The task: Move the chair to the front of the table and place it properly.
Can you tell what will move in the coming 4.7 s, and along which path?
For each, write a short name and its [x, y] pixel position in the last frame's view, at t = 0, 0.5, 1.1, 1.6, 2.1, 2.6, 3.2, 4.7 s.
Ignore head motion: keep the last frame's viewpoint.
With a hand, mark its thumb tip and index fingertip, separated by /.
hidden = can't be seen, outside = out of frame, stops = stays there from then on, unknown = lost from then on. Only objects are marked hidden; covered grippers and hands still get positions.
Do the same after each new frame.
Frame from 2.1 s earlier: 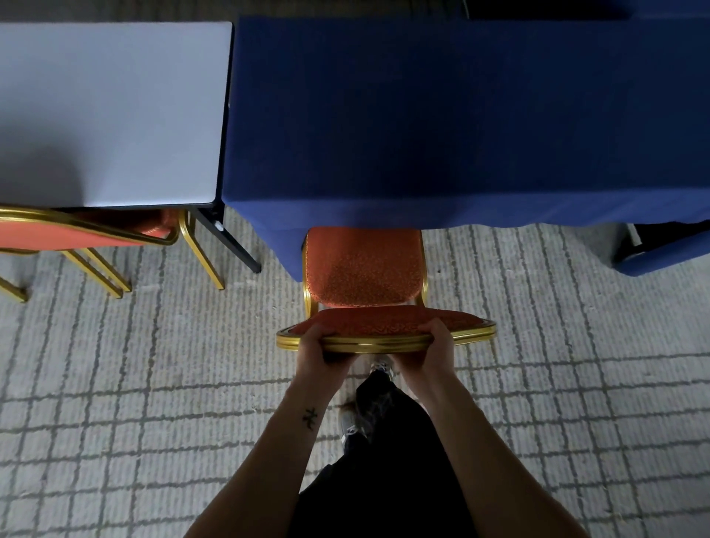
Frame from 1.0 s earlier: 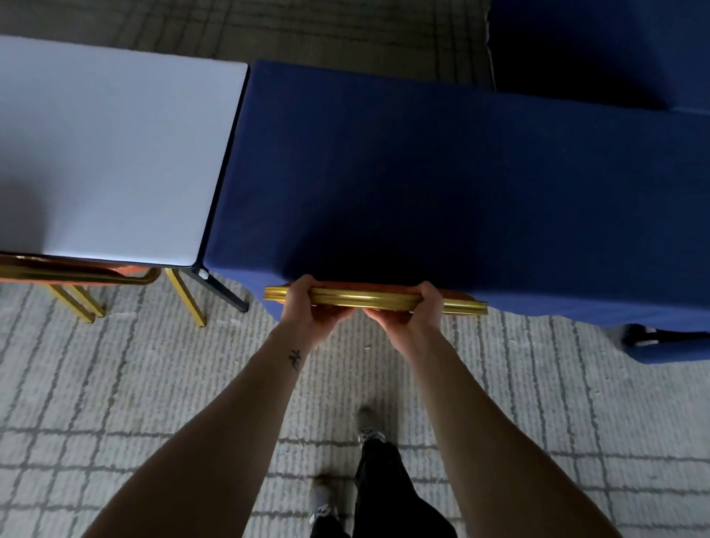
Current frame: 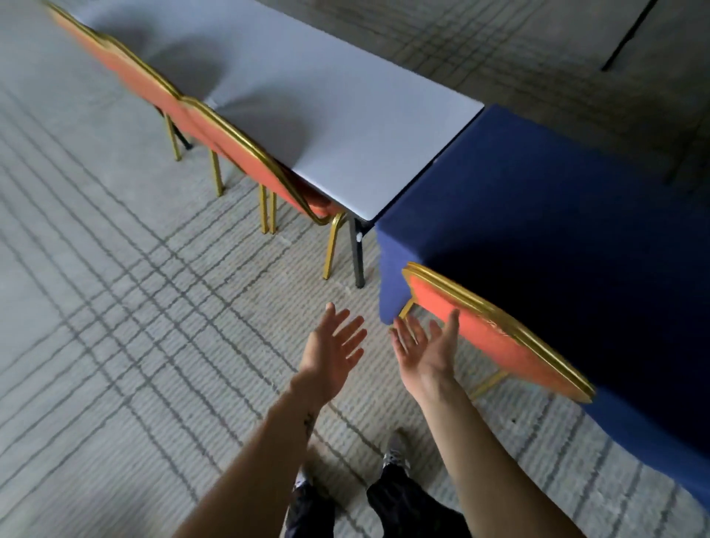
left hand: [335, 305]/[354, 310] outside/[45, 448] outside outside outside unknown
right hand: [451, 308]/[428, 317] [128, 372]/[117, 382] outside outside outside outside outside unknown

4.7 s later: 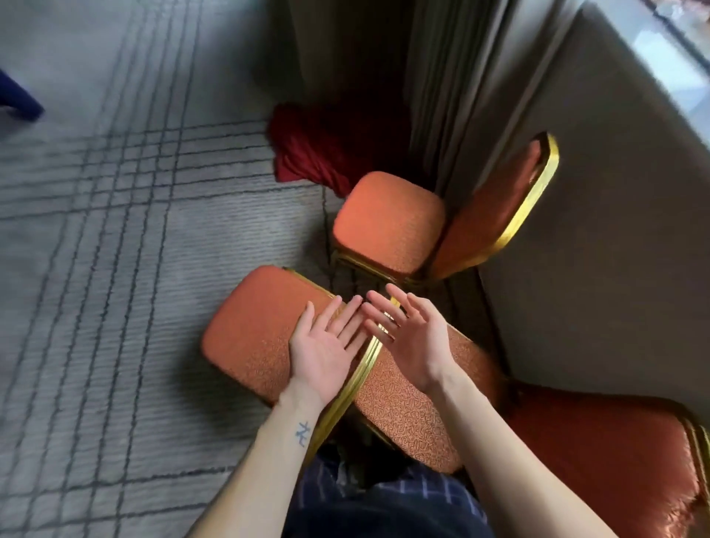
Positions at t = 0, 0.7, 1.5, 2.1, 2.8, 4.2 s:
orange banquet chair with gold frame: [283, 349] [300, 352] [290, 342] [261, 323] [218, 292] [179, 274]
left hand: [316, 302]/[348, 299] [360, 390]/[350, 367] [322, 379]/[313, 368] [222, 321]/[204, 332] [81, 231]/[54, 244] [27, 156]/[3, 170]
right hand: [404, 298]/[387, 292] [361, 371]/[346, 357] [321, 364]/[319, 356] [242, 301]/[248, 286] [105, 210]/[113, 198] [42, 146]/[65, 142]

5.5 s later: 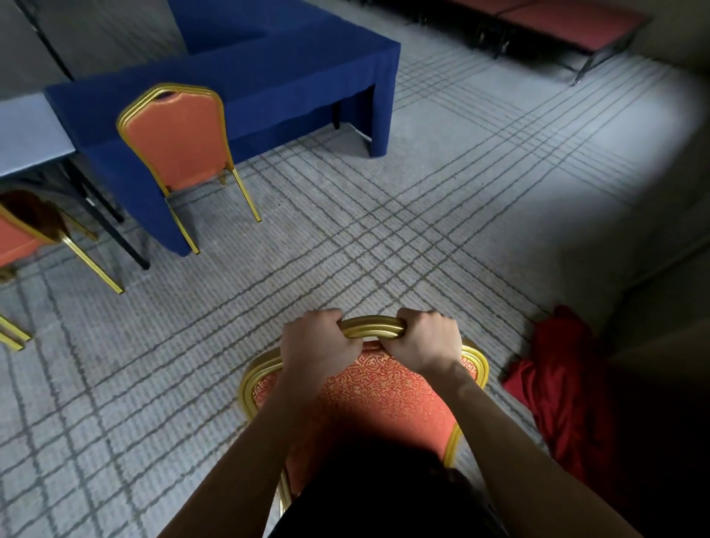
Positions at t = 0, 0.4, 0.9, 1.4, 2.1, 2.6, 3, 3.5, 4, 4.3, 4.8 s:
orange banquet chair with gold frame: [366, 405] [364, 317] [373, 206] [335, 140] [301, 68] [286, 31] [260, 21] [251, 19] [260, 29] [270, 38] [285, 58]
left hand: [356, 337]/[333, 337] [355, 262]/[339, 265] [361, 177]/[341, 171] [321, 121]/[305, 111] [289, 53]/[276, 49] [273, 22]/[262, 14] [248, 17]/[239, 9] [240, 17]/[232, 11] [244, 23]/[238, 17] [256, 32]/[250, 29] [287, 62]/[281, 67]
right hand: [380, 327]/[401, 331] [381, 262]/[402, 265] [376, 170]/[393, 172] [337, 120]/[351, 117] [303, 50]/[316, 53] [284, 17]/[296, 20] [258, 10]/[268, 10] [253, 23]/[258, 16] [255, 24]/[261, 21] [266, 32]/[272, 30] [292, 64]/[296, 60]

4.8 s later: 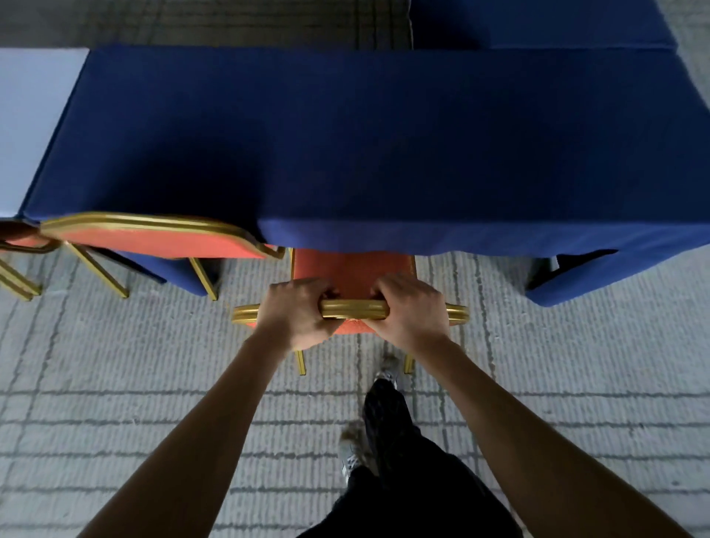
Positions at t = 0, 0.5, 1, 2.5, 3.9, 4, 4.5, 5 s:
orange banquet chair with gold frame: [352, 294] [349, 368] [347, 392] [344, 258] [356, 240] [356, 242] [354, 233] [358, 232]
left hand: [342, 314]/[335, 298] [348, 417]/[346, 393] [294, 433]/[303, 431] [299, 245]/[316, 241] [320, 221]/[327, 218] [318, 226]/[324, 222] [317, 211]/[319, 208] [319, 204]/[326, 205]
right hand: [361, 310]/[380, 301] [364, 419]/[376, 398] [383, 444]/[373, 451] [390, 246]/[378, 249] [396, 222]/[388, 222] [396, 227]/[388, 227] [392, 214]/[388, 217] [397, 211]/[393, 214]

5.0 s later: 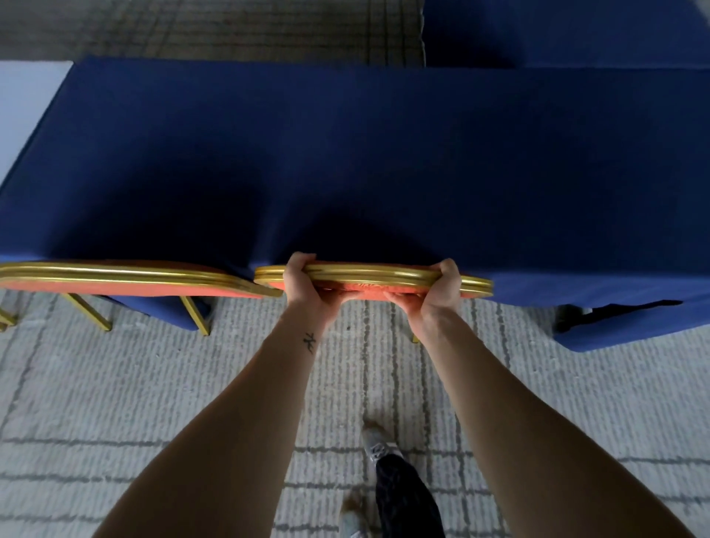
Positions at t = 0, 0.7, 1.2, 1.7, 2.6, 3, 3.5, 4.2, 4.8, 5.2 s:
left hand: [325, 255]/[333, 255] [138, 355]/[177, 335] outside unknown
right hand: [425, 265]/[419, 267] [274, 284]/[274, 292] outside unknown

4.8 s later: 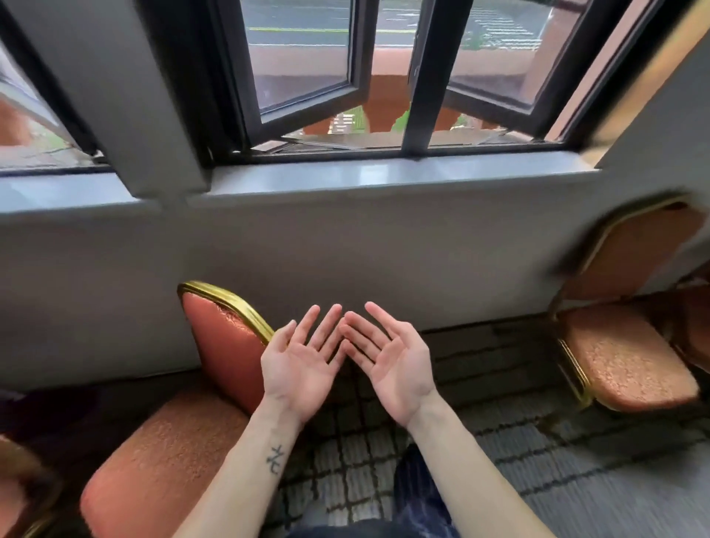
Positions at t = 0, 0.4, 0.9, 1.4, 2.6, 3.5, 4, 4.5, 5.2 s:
orange banquet chair with gold frame: [200, 410] [200, 410] [200, 410] [200, 410] [208, 428] [154, 500] outside outside outside
left hand: [302, 325]/[322, 312] [305, 263]/[311, 251] [230, 286]/[228, 272] [212, 304]/[205, 295] [239, 338]/[218, 340] outside outside outside unknown
right hand: [389, 324]/[368, 312] [357, 234]/[333, 238] [279, 226]/[261, 239] [209, 252]/[197, 268] [228, 323]/[219, 330] [21, 479]/[17, 455] outside outside unknown

